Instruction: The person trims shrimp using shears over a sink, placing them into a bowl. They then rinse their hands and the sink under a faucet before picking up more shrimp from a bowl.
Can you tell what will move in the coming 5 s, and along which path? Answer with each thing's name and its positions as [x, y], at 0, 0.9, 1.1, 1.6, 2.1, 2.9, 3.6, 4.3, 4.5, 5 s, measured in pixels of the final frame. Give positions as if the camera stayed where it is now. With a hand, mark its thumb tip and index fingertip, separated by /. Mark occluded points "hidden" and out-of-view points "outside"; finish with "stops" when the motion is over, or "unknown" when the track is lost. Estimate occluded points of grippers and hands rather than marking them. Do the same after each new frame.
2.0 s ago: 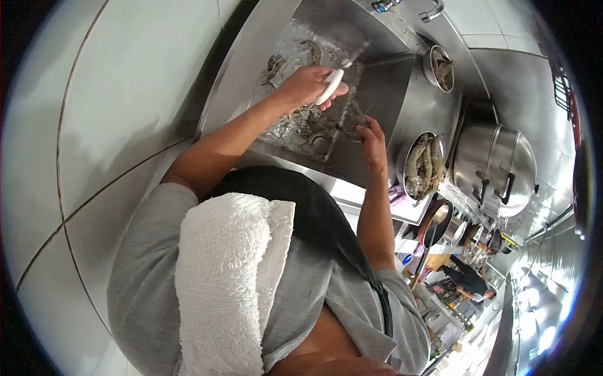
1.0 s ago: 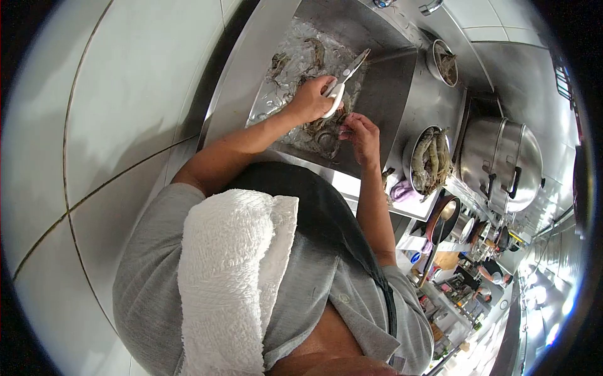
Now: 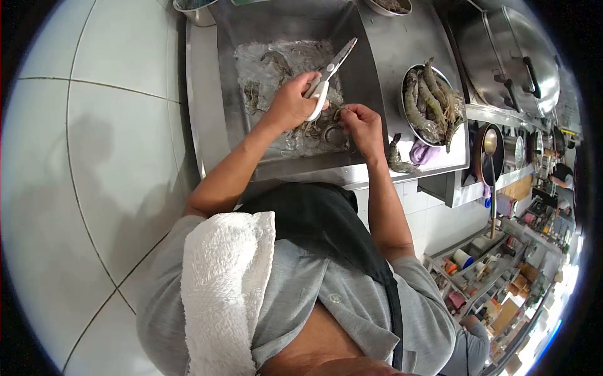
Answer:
white-handled kitchen shears: [325, 77] [338, 46] [247, 81] [241, 127] [284, 85] [211, 87] [257, 106] [284, 122] [288, 122] [299, 134]
raw grey shrimp: [335, 114] [402, 60] stops
raw grey shrimp: hidden hidden [283, 80] [269, 86] [287, 88] [212, 99] [290, 107] [308, 94] [311, 103] [320, 106]
left hand: [330, 103]/[320, 75] [344, 57]/[337, 50] [258, 86]/[250, 82] [249, 135]/[237, 130] [292, 103]/[274, 86] [230, 105]/[215, 87] [266, 127]/[255, 109] [281, 140]/[274, 128] [287, 138]/[281, 129] [303, 141]/[308, 144]
right hand: [344, 112]/[341, 111] [335, 122]/[335, 122] [312, 110]/[312, 108] [285, 100]/[290, 92] [300, 81]/[296, 84] [324, 123]/[330, 122] [311, 88]/[302, 90] [320, 95]/[323, 87] [321, 102]/[324, 91] [331, 98]/[333, 97]

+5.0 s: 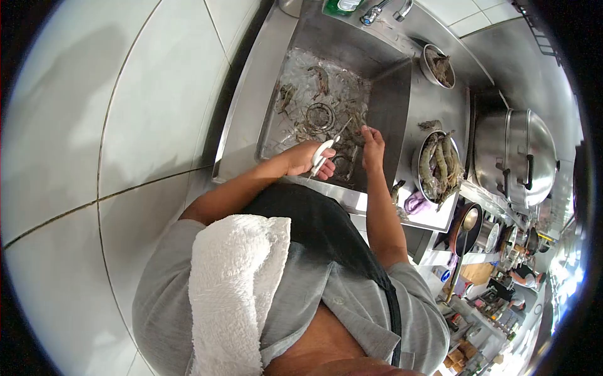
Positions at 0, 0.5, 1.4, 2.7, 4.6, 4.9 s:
white-handled kitchen shears: [331, 144] [327, 107] [343, 121] [371, 76] [349, 63] [342, 99]
raw grey shrimp: [356, 130] [355, 131] [331, 146] [445, 130] stops
left hand: [333, 151]/[334, 156] [335, 117]/[336, 120] [343, 137]/[341, 121] [373, 91]/[368, 77] [350, 83]/[348, 64] [329, 113]/[337, 100]
right hand: [363, 128]/[364, 128] [360, 130]/[361, 130] [345, 149]/[342, 152] [343, 150]/[345, 151] [349, 148]/[349, 144] [361, 127]/[363, 129]

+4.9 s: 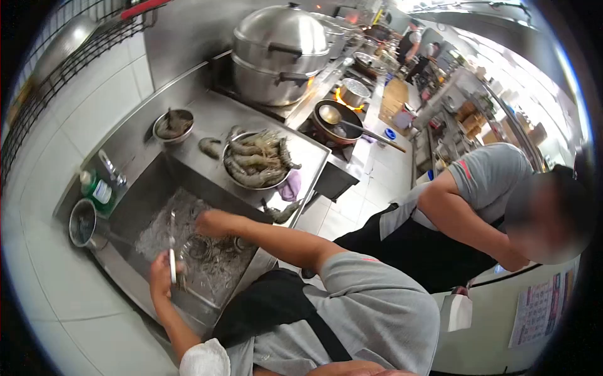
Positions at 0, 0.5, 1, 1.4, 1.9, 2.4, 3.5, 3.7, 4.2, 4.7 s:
white-handled kitchen shears: [171, 249] [163, 248] [184, 243] [189, 245] [192, 243] [208, 248] [167, 242] [178, 246] [144, 299] [150, 307]
raw grey shrimp: hidden hidden [212, 203] [201, 203] [207, 207] [217, 206] [220, 204] [224, 188] [211, 154] [211, 154]
left hand: [179, 265]/[173, 251] [173, 252]/[171, 251] [192, 259]/[181, 244] [195, 261]/[181, 249] [198, 258]/[188, 250] [213, 253]/[219, 251] [172, 243]/[178, 239] [182, 246]/[187, 245] [154, 301]/[145, 300] [161, 305]/[147, 307]
right hand: [200, 235]/[204, 231] [209, 235]/[207, 235] [213, 203]/[204, 209] [204, 211]/[202, 208] [208, 219]/[209, 210] [211, 210]/[210, 212] [212, 212]/[211, 214] [210, 178]/[205, 185] [186, 243]/[185, 246] [169, 266]/[167, 260]

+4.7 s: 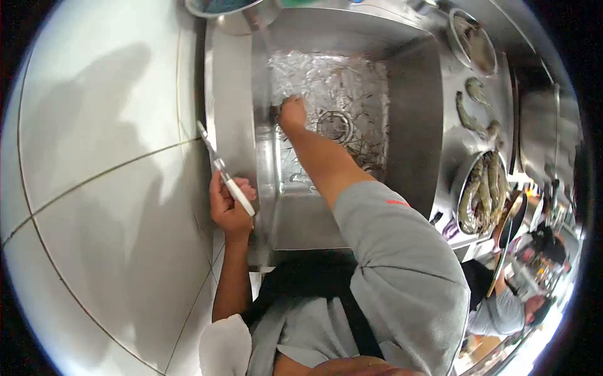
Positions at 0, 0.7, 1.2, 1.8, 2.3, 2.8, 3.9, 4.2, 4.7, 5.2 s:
white-handled kitchen shears: [224, 173] [383, 205] [376, 211] [377, 217] [373, 220] [356, 206] [361, 202] [365, 208] [317, 168] [252, 188]
raw grey shrimp: [279, 111] [365, 160] [370, 215] [407, 188] [412, 175] [402, 154] [408, 151] [413, 151] [442, 139] [468, 128]
chrome faucet: outside outside outside outside outside hidden hidden hidden hidden [349, 9]
left hand: [242, 186]/[219, 169] [369, 218]/[379, 193] [364, 240]/[374, 204] [370, 254]/[368, 207] [358, 240]/[360, 213] [354, 223]/[357, 211] [369, 215]/[371, 211] [371, 221]/[374, 216] [321, 185]/[321, 168] [262, 204]/[255, 177]
right hand: [285, 112]/[291, 104] [363, 175]/[355, 175] [388, 218]/[404, 196] [426, 215]/[417, 206] [418, 208]/[425, 194] [409, 184]/[410, 176] [412, 189]/[410, 182] [428, 184]/[422, 177] [425, 172]/[417, 159] [332, 10]/outside

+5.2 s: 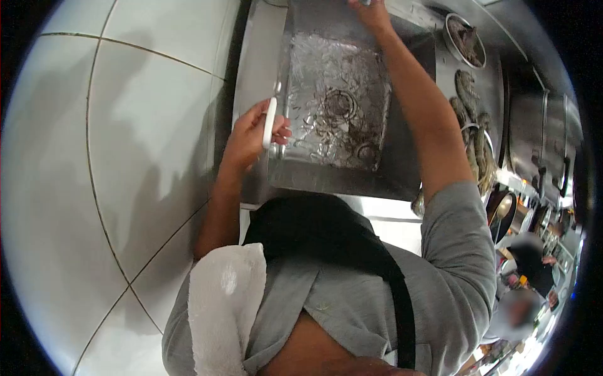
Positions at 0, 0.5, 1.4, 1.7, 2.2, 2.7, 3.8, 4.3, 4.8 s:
white-handled kitchen shears: [273, 105] [346, 45] [260, 62] [258, 67] [270, 61] stops
chrome faucet: [366, 2] outside outside outside outside outside outside outside outside
left hand: [281, 116]/[276, 103] [343, 58]/[329, 44] [257, 78]/[247, 73] [256, 85]/[247, 76] outside [383, 6]/[389, 7] [377, 29]/[377, 24] outside [398, 78]/[398, 77]
right hand: [353, 1]/outside [382, 2]/[382, 0] [352, 98]/[355, 94] [404, 41]/[411, 38] outside/[434, 8] [432, 44]/[444, 43] [343, 82]/[338, 85] [390, 193]/[397, 179] [426, 212]/[436, 211]

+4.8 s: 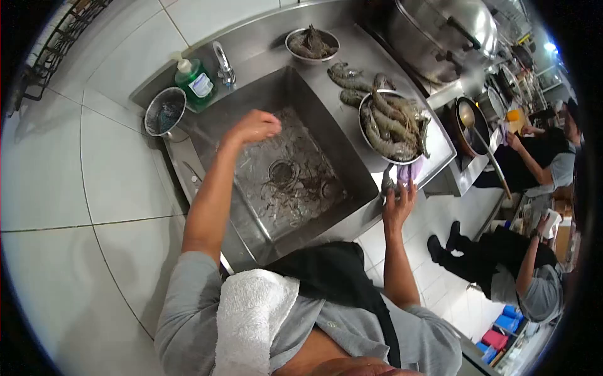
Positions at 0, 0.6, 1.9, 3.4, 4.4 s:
raw grey shrimp: hidden [323, 41] [459, 5] [456, 2] hidden
left hand: [278, 128]/[279, 126] [329, 44]/[318, 40] outside outside [260, 190]/[262, 187]
right hand: [392, 191]/[399, 183] [384, 287]/[388, 285] [386, 270]/[387, 269] [385, 274]/[385, 273] [450, 244]/[447, 244]

